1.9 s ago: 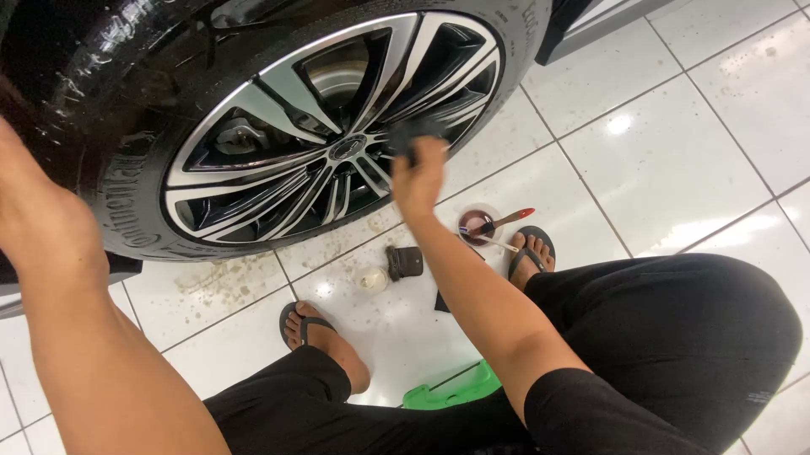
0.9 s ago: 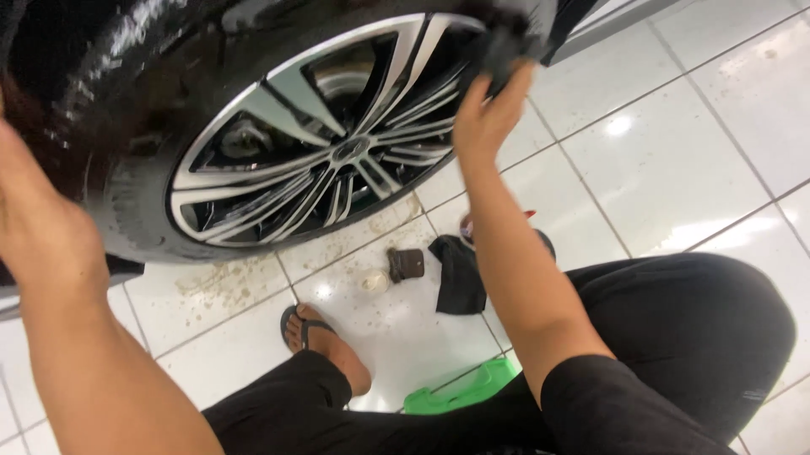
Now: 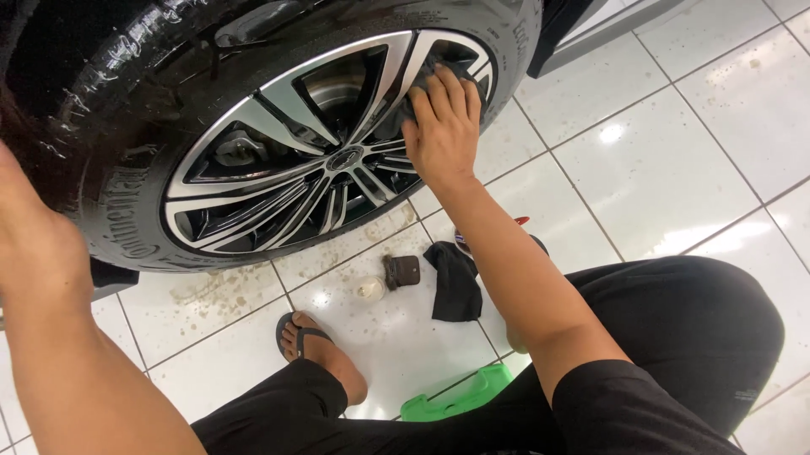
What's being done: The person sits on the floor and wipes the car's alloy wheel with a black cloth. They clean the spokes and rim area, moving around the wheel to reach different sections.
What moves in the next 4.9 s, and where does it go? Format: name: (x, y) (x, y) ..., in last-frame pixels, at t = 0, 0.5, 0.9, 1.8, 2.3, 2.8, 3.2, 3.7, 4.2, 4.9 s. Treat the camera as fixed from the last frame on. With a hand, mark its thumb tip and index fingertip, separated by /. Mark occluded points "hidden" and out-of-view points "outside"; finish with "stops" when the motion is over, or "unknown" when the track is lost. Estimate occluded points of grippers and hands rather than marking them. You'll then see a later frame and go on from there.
dark grey wiping cloth: (434, 86) (432, 78) (434, 83) (410, 74) (387, 96) (362, 132) (384, 94) (322, 134) (316, 140) (357, 143)
left hand: outside/(8, 79) outside outside outside outside outside outside outside outside outside
right hand: (418, 111)/(414, 93) (433, 90)/(439, 58) (451, 102)/(449, 59) (396, 92)/(394, 74) (371, 121)/(373, 118) (379, 138)/(368, 133) (383, 116)/(377, 100) (335, 148)/(322, 89) (342, 144)/(321, 99) (392, 133)/(368, 95)

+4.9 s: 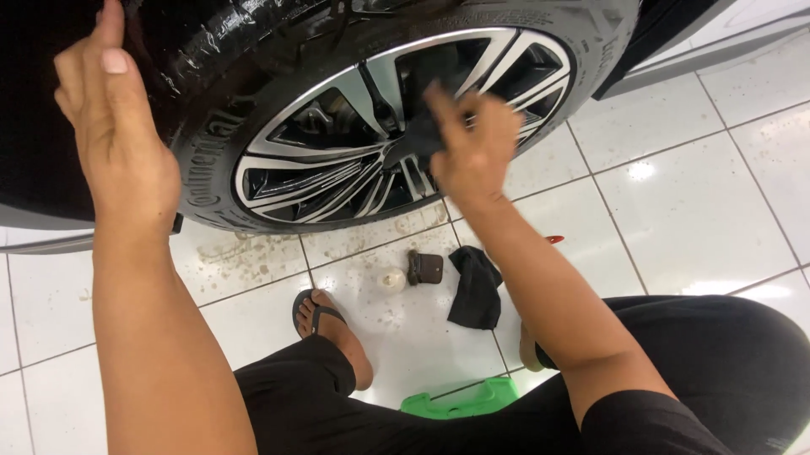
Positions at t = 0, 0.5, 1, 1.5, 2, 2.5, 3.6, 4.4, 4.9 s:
dark grey wiping cloth: (425, 130) (484, 89) (442, 135) (414, 151) (398, 165) (387, 167) (431, 157) (454, 152) (535, 94)
right hand: (459, 127)/(450, 84) (502, 99)/(504, 69) (461, 141)/(452, 117) (439, 173)/(423, 136) (407, 188)/(402, 150) (402, 159)/(406, 143) (440, 165)/(440, 140) (467, 156)/(473, 128) (516, 124)/(535, 85)

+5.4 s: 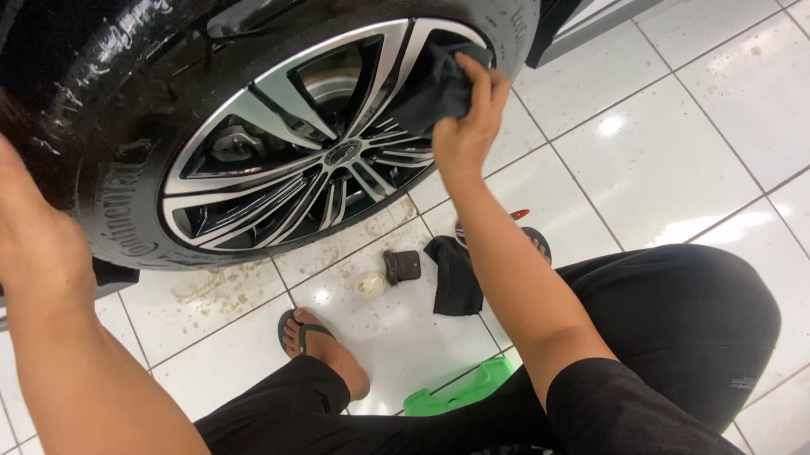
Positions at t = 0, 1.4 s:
dark grey wiping cloth: (438, 88) (460, 110)
left hand: outside/(8, 69) (15, 180)/(45, 158)
right hand: (460, 113)/(457, 66) (469, 121)/(465, 96)

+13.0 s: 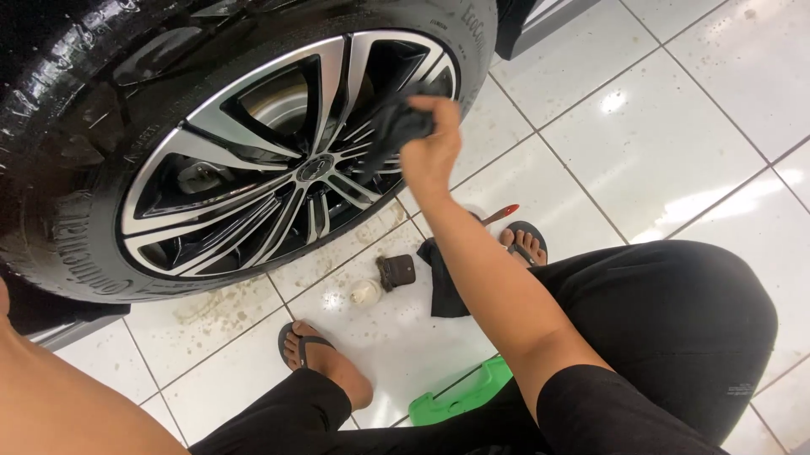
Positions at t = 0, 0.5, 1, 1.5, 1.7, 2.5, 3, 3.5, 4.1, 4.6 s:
dark grey wiping cloth: (397, 128) (424, 95) (369, 78) (373, 80) (339, 166) (338, 106) (317, 153) (302, 151) (285, 120) (329, 100)
right hand: (403, 113)/(410, 104) (423, 104)/(429, 76) (369, 86)/(371, 69) (366, 91)/(368, 68) (335, 158)/(343, 147) (339, 129)/(319, 122) (330, 182)/(304, 145) (308, 175)/(285, 143) (303, 141)/(272, 121) (354, 116)/(330, 84)

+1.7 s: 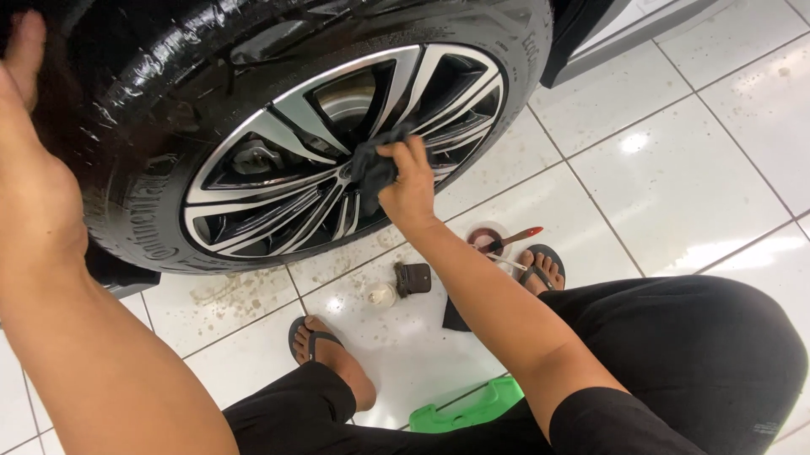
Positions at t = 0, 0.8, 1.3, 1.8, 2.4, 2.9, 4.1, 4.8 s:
dark grey wiping cloth: (377, 164) (390, 107) (359, 150) (352, 144) (343, 113) (389, 99) (411, 120) (403, 123)
right hand: (374, 156)/(384, 147) (387, 129)/(369, 120) (367, 178)/(350, 141) (353, 167)/(338, 135) (354, 134)/(333, 112) (408, 116)/(393, 84) (416, 112)/(432, 94) (402, 130)/(420, 111)

